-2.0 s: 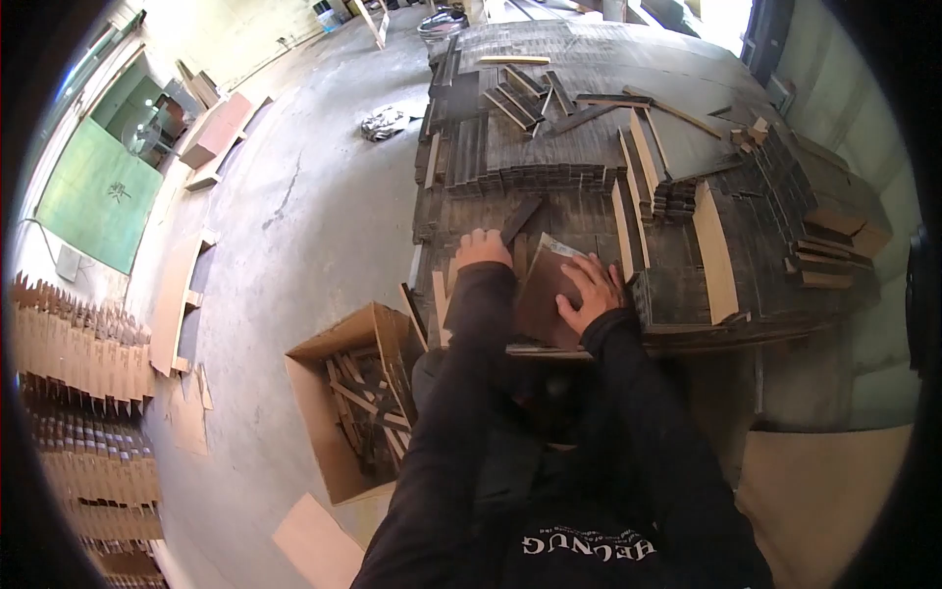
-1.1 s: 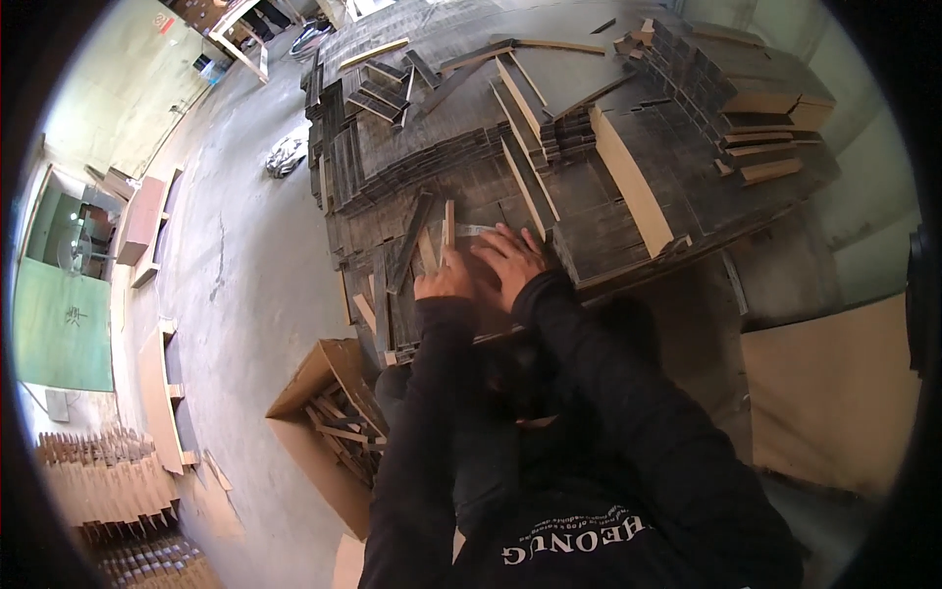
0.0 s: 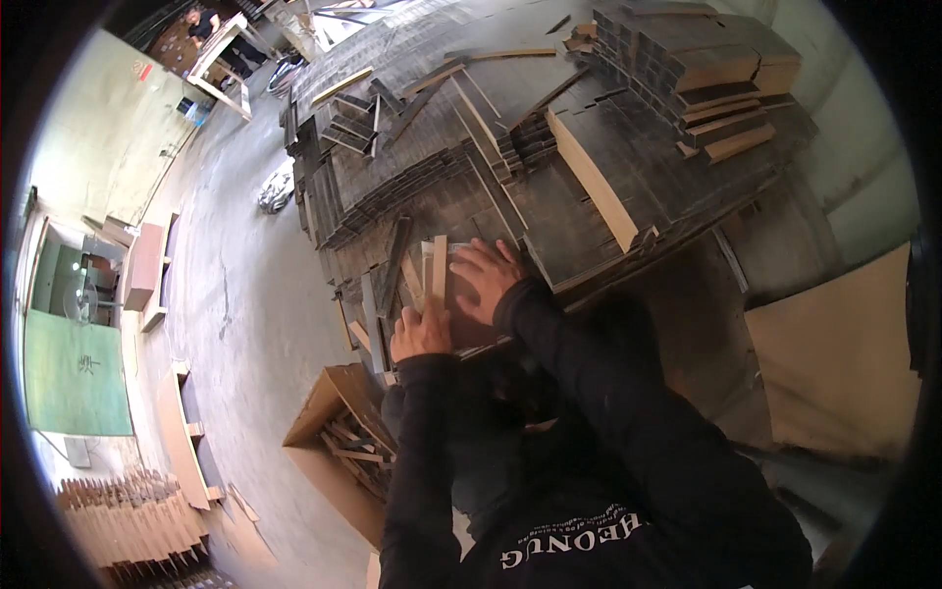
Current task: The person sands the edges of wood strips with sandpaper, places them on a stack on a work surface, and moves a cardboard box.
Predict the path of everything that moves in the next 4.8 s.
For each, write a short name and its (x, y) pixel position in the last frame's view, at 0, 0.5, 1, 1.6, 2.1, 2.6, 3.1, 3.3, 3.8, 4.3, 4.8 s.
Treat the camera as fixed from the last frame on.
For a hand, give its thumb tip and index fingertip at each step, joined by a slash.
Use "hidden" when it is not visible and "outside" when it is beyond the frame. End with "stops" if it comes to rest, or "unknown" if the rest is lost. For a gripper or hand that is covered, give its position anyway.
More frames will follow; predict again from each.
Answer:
thin wood strip: (439, 275) (429, 306) (432, 309) (422, 276) (330, 434) hidden hidden hidden hidden hidden hidden
thin wood strip: hidden hidden hidden hidden hidden (353, 353) (445, 314) (425, 270) (422, 256) (419, 267) (437, 292)
left hand: (443, 316)/(430, 302) (447, 340)/(421, 306) (440, 356)/(422, 325) (437, 307)/(417, 280) (346, 443)/(322, 435) (373, 360)/(373, 360) (457, 343)/(436, 310) (448, 324)/(425, 292) (425, 286)/(412, 255) (428, 299)/(417, 270) (440, 325)/(424, 314)

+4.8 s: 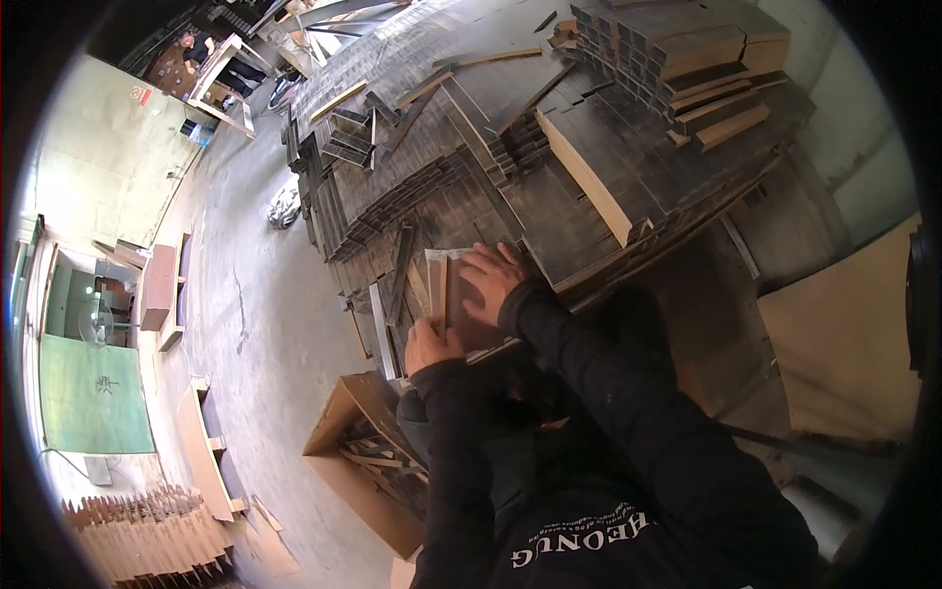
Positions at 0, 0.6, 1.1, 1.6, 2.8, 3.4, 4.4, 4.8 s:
thin wood strip: (443, 296) (447, 298) (457, 323) (437, 353) hidden hidden hidden hidden
thin wood strip: (400, 274) (400, 274) (400, 274) (400, 274) (438, 285) (447, 293) (452, 282) (451, 315)
left hand: (450, 328)/(433, 317) (457, 340)/(435, 308) (462, 353)/(446, 322) (444, 389)/(424, 363) (447, 326)/(431, 308) (460, 323)/(435, 296) (460, 332)/(442, 318) (460, 350)/(439, 332)

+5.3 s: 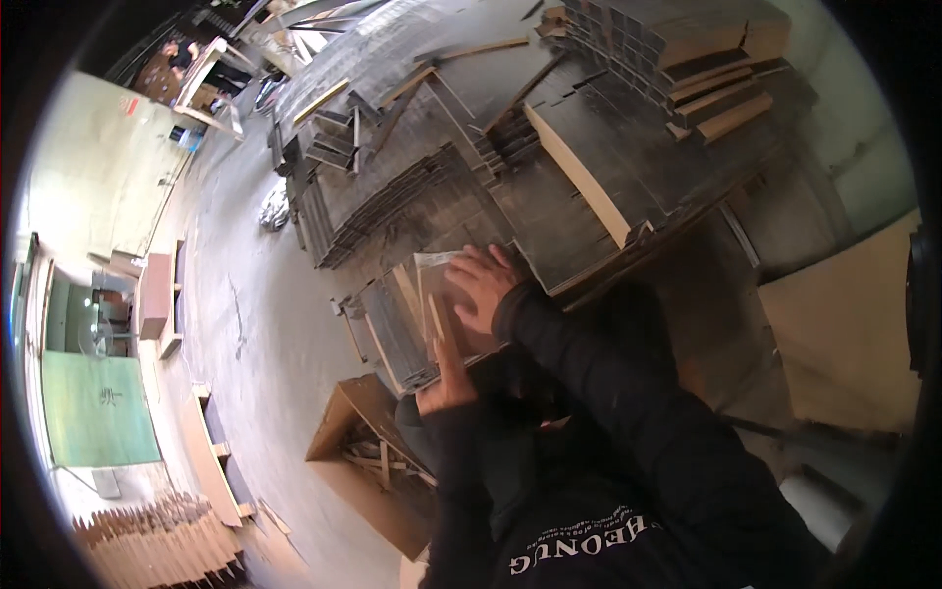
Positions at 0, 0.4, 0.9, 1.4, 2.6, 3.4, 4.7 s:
thin wood strip: (442, 331) (442, 310) (379, 349) (359, 501) hidden hidden hidden
thin wood strip: (380, 352) (380, 352) (380, 352) (380, 352) (380, 352) (381, 364) (442, 317)
left hand: (461, 349)/(446, 320) (462, 338)/(440, 312) (407, 377)/(377, 359) (495, 342)/(508, 340) (485, 373)/(476, 355) (401, 389)/(410, 385) (454, 353)/(434, 327)
right hand: (470, 299)/(462, 266) (469, 302)/(462, 269) (474, 293)/(466, 260) (485, 277)/(475, 246) (518, 287)/(499, 262) (492, 308)/(476, 280) (467, 302)/(463, 276)

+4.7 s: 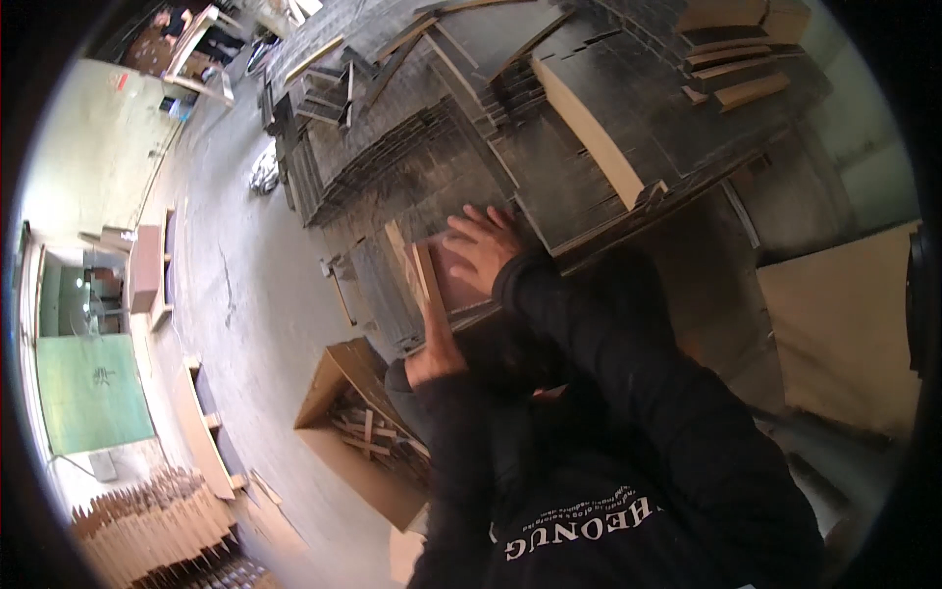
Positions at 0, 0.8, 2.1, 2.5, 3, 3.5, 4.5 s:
thin wood strip: (428, 283) (431, 292) (421, 249) (422, 240) (417, 239) (428, 263) (436, 295)
left hand: (442, 320)/(420, 293) (436, 318)/(419, 284) (438, 292)/(424, 270) (432, 282)/(418, 263) (428, 273)/(416, 266) (430, 295)/(417, 284) (443, 333)/(418, 304)

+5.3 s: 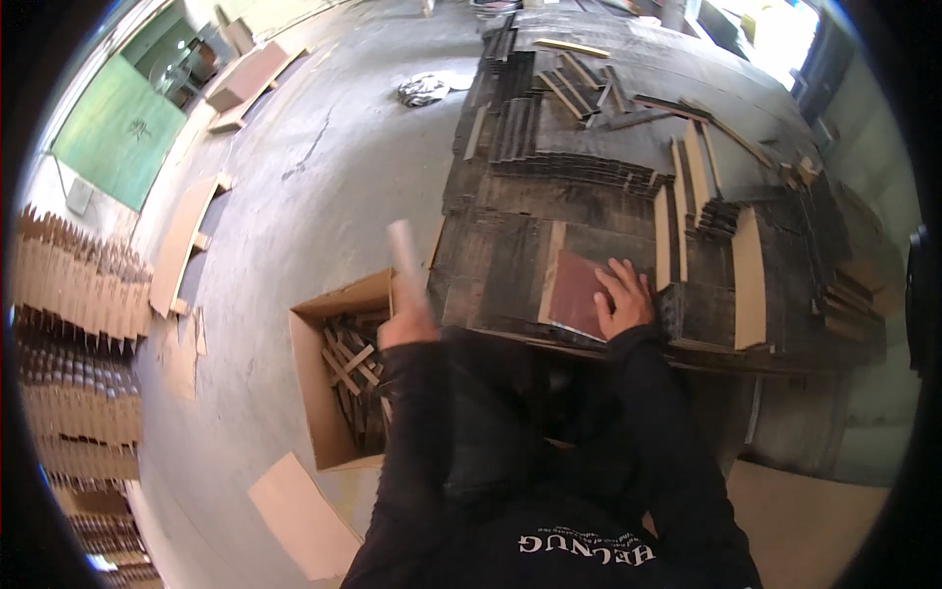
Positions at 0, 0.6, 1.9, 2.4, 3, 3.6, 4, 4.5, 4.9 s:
thin wood strip: hidden hidden (548, 290) (530, 299) (547, 252) (549, 261) (548, 273) (542, 287) (546, 295)
left hand: (419, 305)/(401, 286) (424, 360)/(396, 343) (522, 332)/(519, 321) (528, 323)/(537, 285) (534, 293)/(539, 259) (544, 294)/(548, 262) (540, 307)/(543, 278) (536, 333)/(544, 286) (534, 335)/(552, 288)
right hand: (603, 294)/(603, 273) (629, 297)/(629, 275) (601, 294)/(602, 273) (578, 292)/(582, 268) (585, 293)/(591, 271) (576, 293)/(582, 270) (581, 290)/(586, 269) (582, 295)/(588, 273) (586, 296)/(592, 275)

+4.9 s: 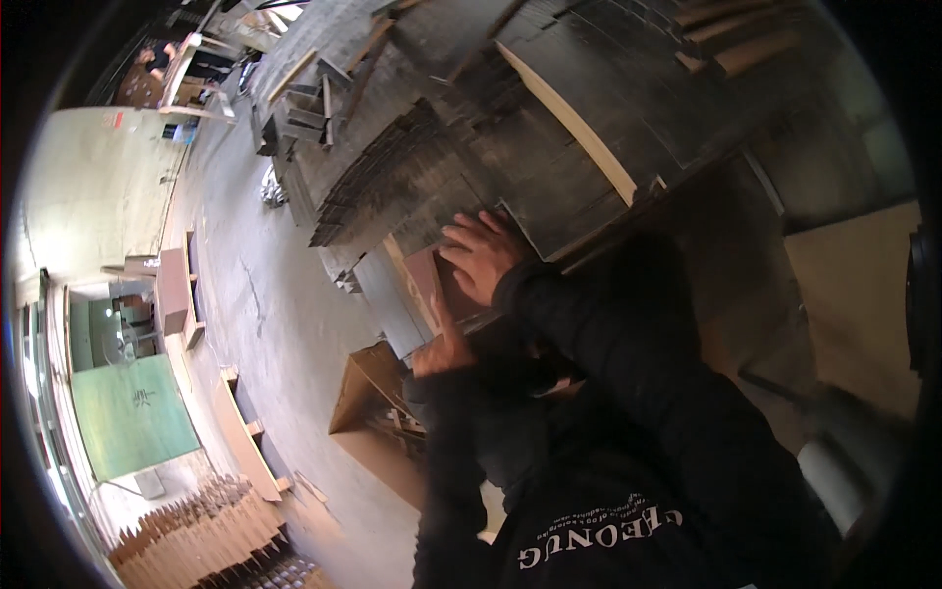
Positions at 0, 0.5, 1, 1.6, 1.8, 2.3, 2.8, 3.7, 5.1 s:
thin wood strip: (439, 292) (425, 313) (424, 406) (428, 420) (428, 420) (428, 420) (428, 420) (428, 420) hidden
thin wood strip: hidden hidden hidden hidden hidden hidden hidden (426, 351) (404, 288)
open cardboard box of strips: (378, 423) (378, 423) (378, 423) (378, 423) (378, 423) (413, 429) stops
left hand: (458, 330)/(426, 292) (437, 379)/(414, 348) (457, 425)/(424, 422) (452, 420)/(434, 422) (418, 385)/(407, 380) (430, 368)/(435, 358) (432, 360)/(436, 350) (440, 370)/(445, 362) (420, 338)/(406, 335)
right hand: (460, 268)/(450, 246) (462, 268)/(448, 246) (479, 249)/(458, 231) (491, 218)/(470, 203) (495, 223)/(474, 206) (492, 235)/(473, 215) (497, 228)/(479, 206) (493, 228)/(473, 210) (490, 249)/(466, 230)

